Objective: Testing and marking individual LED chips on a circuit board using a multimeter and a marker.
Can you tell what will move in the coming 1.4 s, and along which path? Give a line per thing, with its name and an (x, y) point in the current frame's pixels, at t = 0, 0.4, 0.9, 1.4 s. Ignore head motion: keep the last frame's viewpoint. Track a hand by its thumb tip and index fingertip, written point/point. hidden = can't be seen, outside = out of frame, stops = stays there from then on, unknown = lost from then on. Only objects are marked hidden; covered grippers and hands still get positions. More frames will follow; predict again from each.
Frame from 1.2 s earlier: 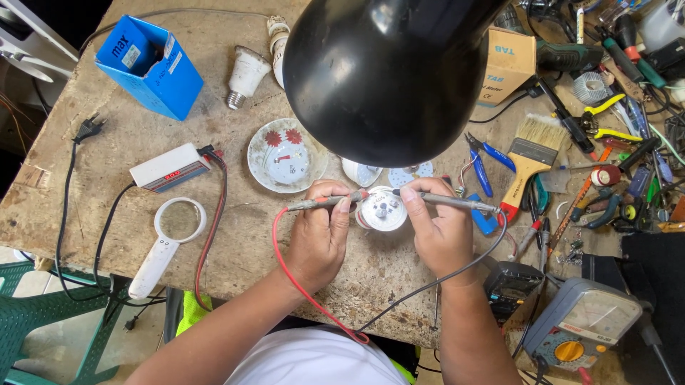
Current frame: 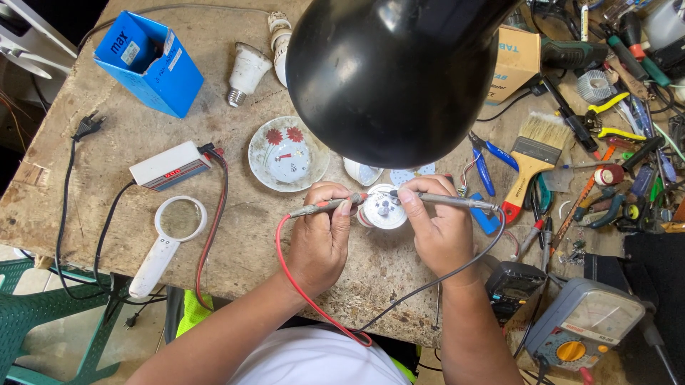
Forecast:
red multimeter probe: (326, 205) (327, 206) (329, 206) (285, 240)
black multimeter probe: (444, 200) (444, 200) (445, 200) (488, 233)
left hand: (342, 201)/(343, 197) (343, 201)/(342, 196) (345, 203)/(347, 198) (301, 234)/(307, 217)
right hand: (407, 189)/(403, 193) (406, 190)/(402, 194) (407, 190)/(403, 194) (456, 201)/(465, 184)

